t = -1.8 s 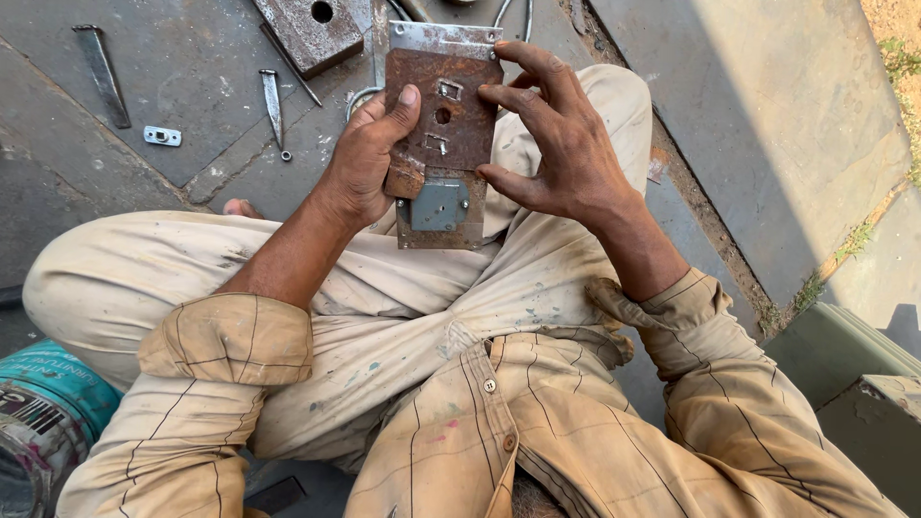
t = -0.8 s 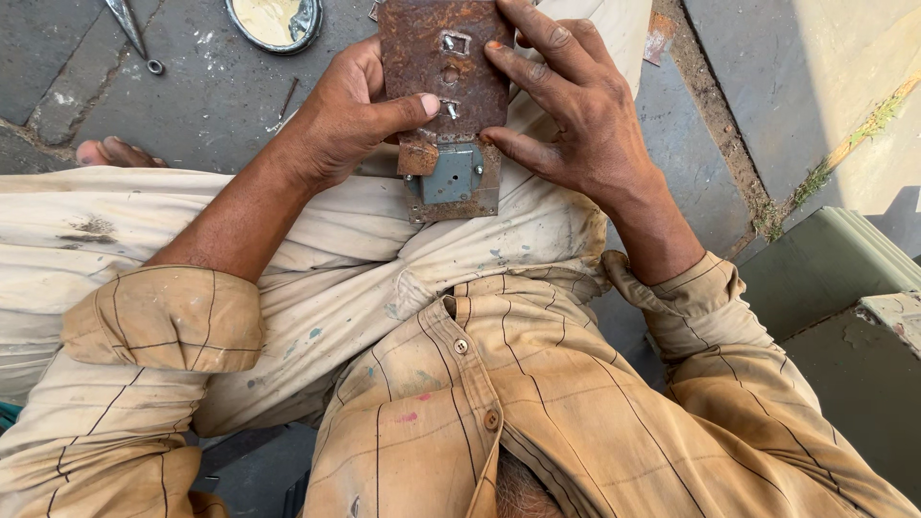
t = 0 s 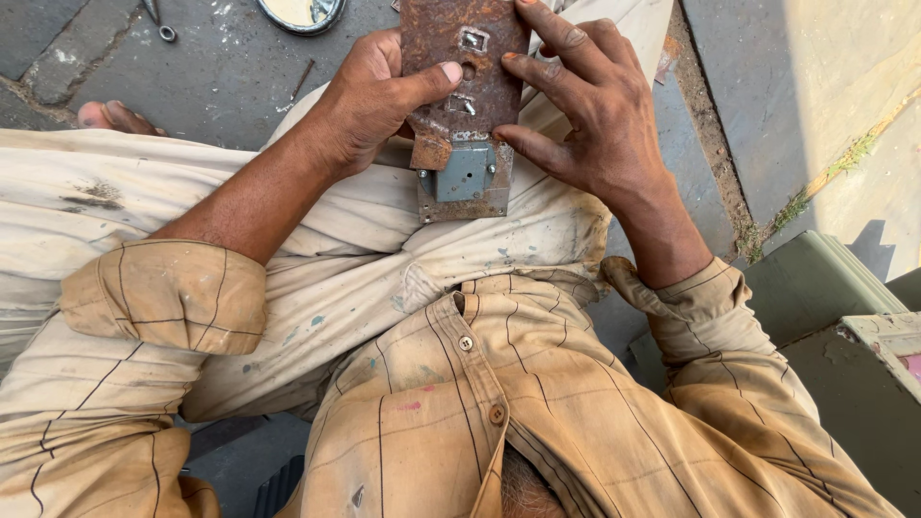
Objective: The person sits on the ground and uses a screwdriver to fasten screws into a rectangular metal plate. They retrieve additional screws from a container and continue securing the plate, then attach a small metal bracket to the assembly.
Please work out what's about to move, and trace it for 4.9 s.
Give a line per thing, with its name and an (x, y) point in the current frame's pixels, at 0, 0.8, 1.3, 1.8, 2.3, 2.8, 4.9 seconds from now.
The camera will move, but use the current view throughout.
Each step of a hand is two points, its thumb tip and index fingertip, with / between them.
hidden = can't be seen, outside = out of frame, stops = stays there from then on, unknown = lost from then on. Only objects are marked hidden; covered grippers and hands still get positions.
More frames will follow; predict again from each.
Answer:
rusty rectangular metal lock plate assembly: (462, 89) (460, 105) (463, 107) (468, 108) (468, 89) (245, 232) outside
left hand: (453, 76)/(462, 62) (449, 63)/(462, 60) (452, 66)/(464, 66) (453, 51)/(478, 69) (484, 109)/(447, 33) (282, 265)/(179, 173) outside
right hand: (505, 138)/(511, 64) (482, 149)/(510, 69) (481, 155)/(514, 77) (484, 158)/(523, 79) (480, 140)/(523, 59) (324, 256)/(306, 160) (568, 105)/(591, 66)

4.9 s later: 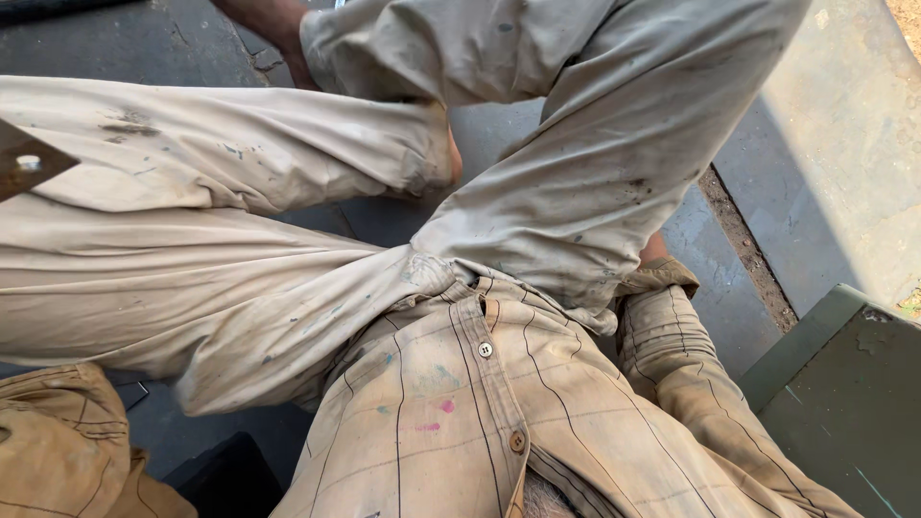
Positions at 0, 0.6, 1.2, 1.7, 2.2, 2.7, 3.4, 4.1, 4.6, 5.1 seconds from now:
rusty rectangular metal lock plate assembly: (26, 158) outside outside outside (27, 1) (110, 34) outside outside outside (321, 11)
small silver metal bracket: (243, 18) (243, 18) (243, 18) (243, 18) (243, 18) (233, 5) outside outside (342, 13) (331, 14)
right hand: (581, 152)/(601, 127) (599, 142)/(617, 126) (561, 46)/(575, 45) outside (266, 15)/outside (226, 8)/(220, 5) outside outside outside (317, 3)/outside

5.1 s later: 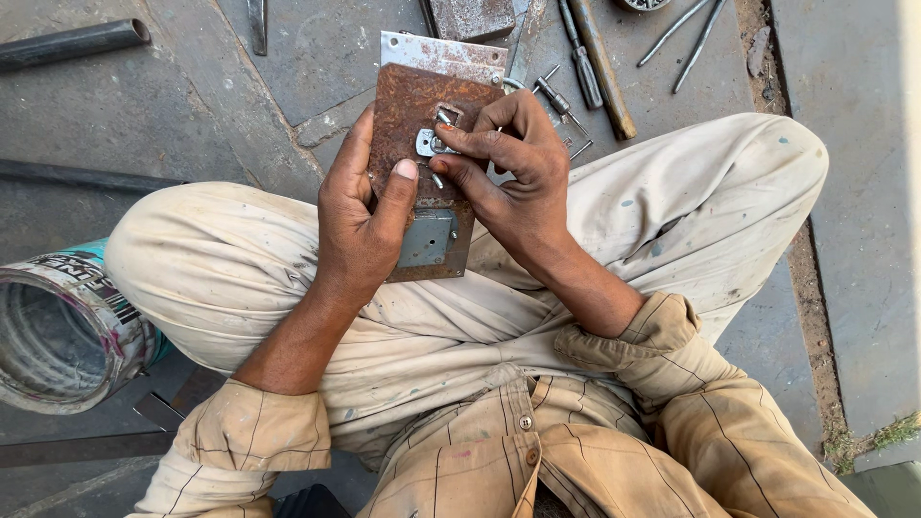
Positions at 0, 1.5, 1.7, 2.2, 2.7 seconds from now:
rusty rectangular metal lock plate assembly: (429, 155) (446, 171) (439, 169) (448, 170) (451, 173)
small silver metal bracket: (436, 142) (452, 142) (448, 140) (460, 142) (466, 142)
left hand: (405, 167)/(379, 105) (431, 159)/(413, 133) (427, 156)/(407, 130) (432, 158)/(419, 128) (439, 154)/(422, 119)
right hand: (430, 164)/(438, 134) (462, 172)/(531, 93) (463, 180)/(473, 144) (469, 175)/(464, 144) (472, 181)/(463, 146)

